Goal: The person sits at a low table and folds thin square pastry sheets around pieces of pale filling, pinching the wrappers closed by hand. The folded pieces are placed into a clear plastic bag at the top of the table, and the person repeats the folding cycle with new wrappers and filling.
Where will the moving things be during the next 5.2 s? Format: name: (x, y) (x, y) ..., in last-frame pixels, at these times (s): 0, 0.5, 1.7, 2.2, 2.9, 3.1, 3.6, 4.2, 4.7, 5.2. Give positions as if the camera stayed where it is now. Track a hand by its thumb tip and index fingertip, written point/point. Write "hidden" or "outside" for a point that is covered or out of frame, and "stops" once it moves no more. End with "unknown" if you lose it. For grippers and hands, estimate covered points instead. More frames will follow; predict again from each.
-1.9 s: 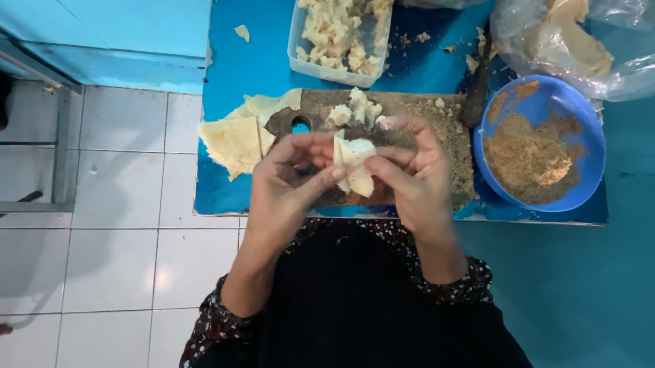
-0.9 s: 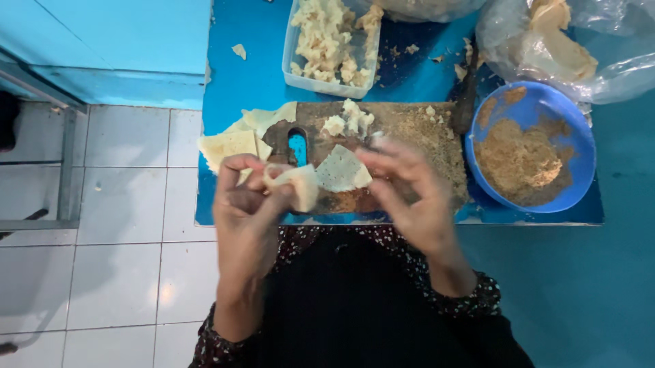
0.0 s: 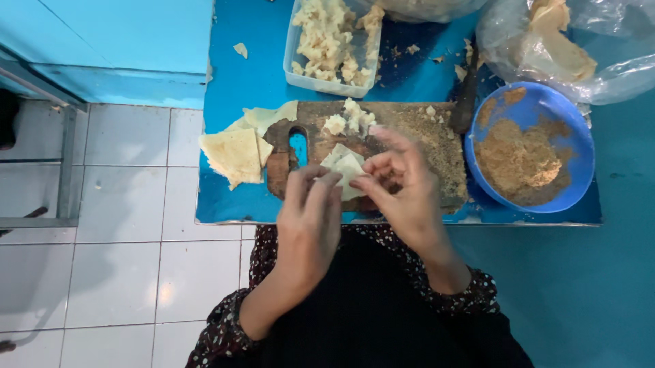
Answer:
left hand: (337, 189)/(335, 174) (340, 204)/(343, 176) (334, 203)/(345, 178) (313, 197)/(321, 183) (324, 189)/(316, 185) (323, 190)/(316, 185) (340, 193)/(336, 188) (336, 199)/(339, 184) (344, 194)/(332, 183) (338, 185)/(332, 179)
right hand: (357, 180)/(378, 132) (384, 148)/(350, 121) (392, 159)/(358, 143) (481, 170)/(483, 147) (409, 161)/(426, 144) (350, 193)/(342, 175) (390, 189)/(382, 174) (359, 187)/(360, 176) stops

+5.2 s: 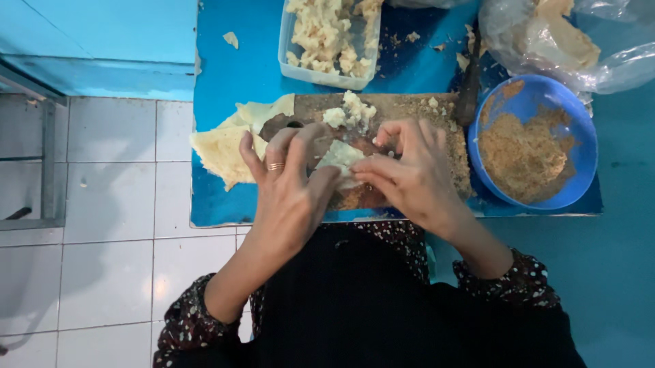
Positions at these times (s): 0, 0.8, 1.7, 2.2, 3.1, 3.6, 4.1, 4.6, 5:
thin pastry sheet: (342, 166) (345, 153) (343, 146) (403, 78) (353, 175) (366, 207) hidden hidden hidden
left hand: (335, 181)/(329, 175) (340, 165)/(332, 156) (329, 161)/(328, 136) (328, 164)/(327, 149) (328, 189)/(320, 183) (323, 179)/(313, 173) (320, 172)/(309, 168) (311, 180)/(299, 174) (316, 179)/(304, 179)
right hand: (357, 179)/(358, 167) (352, 172)/(356, 159) (346, 156)/(354, 135) (408, 92)/(418, 74) (340, 188)/(347, 171) (374, 206)/(373, 191) outside (488, 177)/(492, 165) (461, 151)/(476, 140)

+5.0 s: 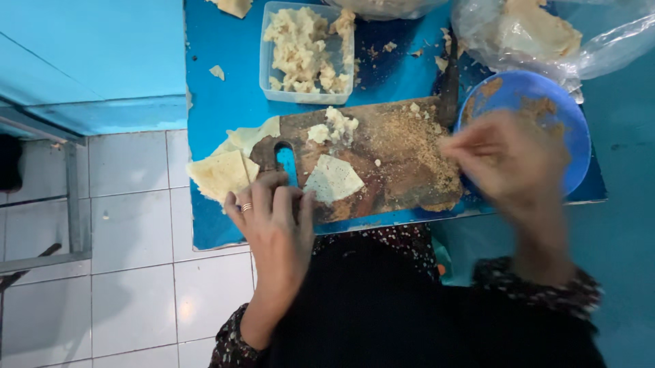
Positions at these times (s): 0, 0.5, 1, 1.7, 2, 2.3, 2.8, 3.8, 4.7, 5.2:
thin pastry sheet: (333, 179) (334, 179) (331, 175) (330, 173) (327, 166) (329, 168) (328, 176) (331, 166) hidden hidden
thin pastry sheet: (219, 174) (219, 174) (219, 174) (219, 174) (219, 174) (219, 174) (219, 174) (219, 174) (229, 175) (251, 195)
left hand: (310, 193)/(298, 194) (315, 192)/(308, 191) (328, 184)/(320, 171) (326, 190)/(323, 178) (322, 175)/(315, 164) (327, 186)/(320, 178) (321, 187)/(314, 178) (248, 190)/(231, 167) (225, 175)/(207, 168) (253, 196)/(218, 167)
right hand: (448, 151)/(461, 138) (378, 187)/(363, 169) (355, 185)/(351, 174) (341, 210)/(346, 181) (339, 173)/(346, 162) (341, 186)/(338, 170) (338, 188)/(340, 176) (329, 159)/(339, 144) unknown

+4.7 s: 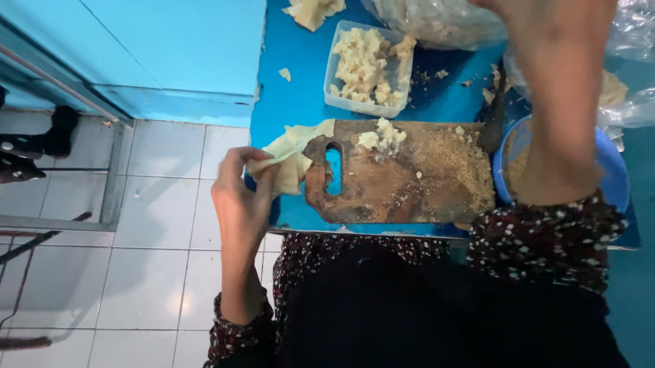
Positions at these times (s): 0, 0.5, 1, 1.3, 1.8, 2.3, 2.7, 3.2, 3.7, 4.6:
thin pastry sheet: hidden hidden hidden hidden hidden (399, 185) (414, 162) (409, 157) (391, 169) (391, 169)
thin pastry sheet: hidden hidden hidden hidden hidden hidden hidden hidden (359, 199) (441, 163)
thin pastry sheet: (278, 168) (302, 186) (445, 164) (390, 188) (387, 193) (376, 196) (338, 176) (306, 182) (348, 203) (317, 197)
left hand: (272, 169)/(259, 159) (298, 190)/(273, 159) (331, 199)/(326, 178) (324, 190)/(317, 170) (370, 192)/(375, 188) (365, 202)/(372, 197) (315, 188)/(313, 182) (288, 186)/(286, 181) (344, 210)/(344, 202) (299, 193)/(295, 187)

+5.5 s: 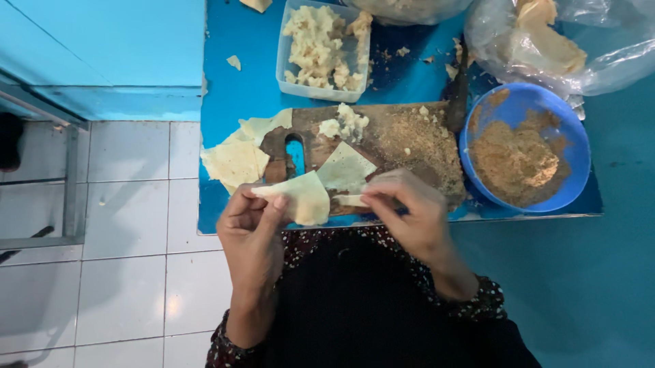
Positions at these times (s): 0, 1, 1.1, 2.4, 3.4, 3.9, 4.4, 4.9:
thin pastry sheet: (351, 200) (349, 171) stops
thin pastry sheet: (300, 197) (338, 204) (349, 209) (355, 189) stops
left hand: (278, 197)/(272, 194) (327, 207)/(320, 203) (329, 199)/(317, 199) (337, 208)/(342, 182) (335, 206)/(341, 182) (311, 196)/(324, 180) (310, 203)/(306, 193) (323, 200)/(311, 200)
right hand: (370, 191)/(374, 184) (353, 207)/(364, 161) (356, 203)/(369, 162) (396, 151)/(353, 151) (388, 185)/(351, 167) (483, 155)/(474, 112) (469, 175)/(468, 148) (383, 187)/(390, 174)

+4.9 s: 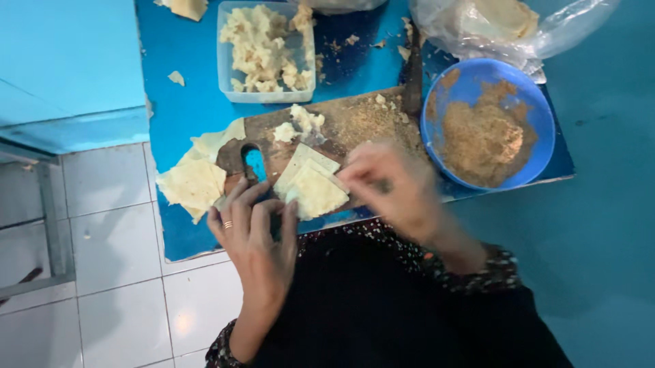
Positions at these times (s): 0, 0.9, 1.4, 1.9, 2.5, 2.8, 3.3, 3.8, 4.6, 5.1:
thin pastry sheet: (315, 193) (316, 193) (317, 192) (315, 190) (314, 191) (317, 190) (319, 193) (314, 187) (309, 164) (317, 155)
left hand: (294, 204)/(280, 207) (304, 207)/(302, 199) (311, 202)/(304, 199) (313, 203)/(304, 201) (309, 224)/(304, 204) (311, 202)/(300, 200) (311, 202)/(305, 194) (312, 197)/(310, 192) (301, 180)/(298, 149) (300, 184)/(298, 159)
right hand: (351, 182)/(355, 168) (350, 198)/(348, 186) (345, 201)/(345, 189) (332, 210)/(337, 193) (329, 215)/(329, 199) (331, 201)/(339, 192) (326, 208)/(329, 188) (323, 189)/(328, 175) (324, 166)/(328, 157) (329, 160)/(329, 146)

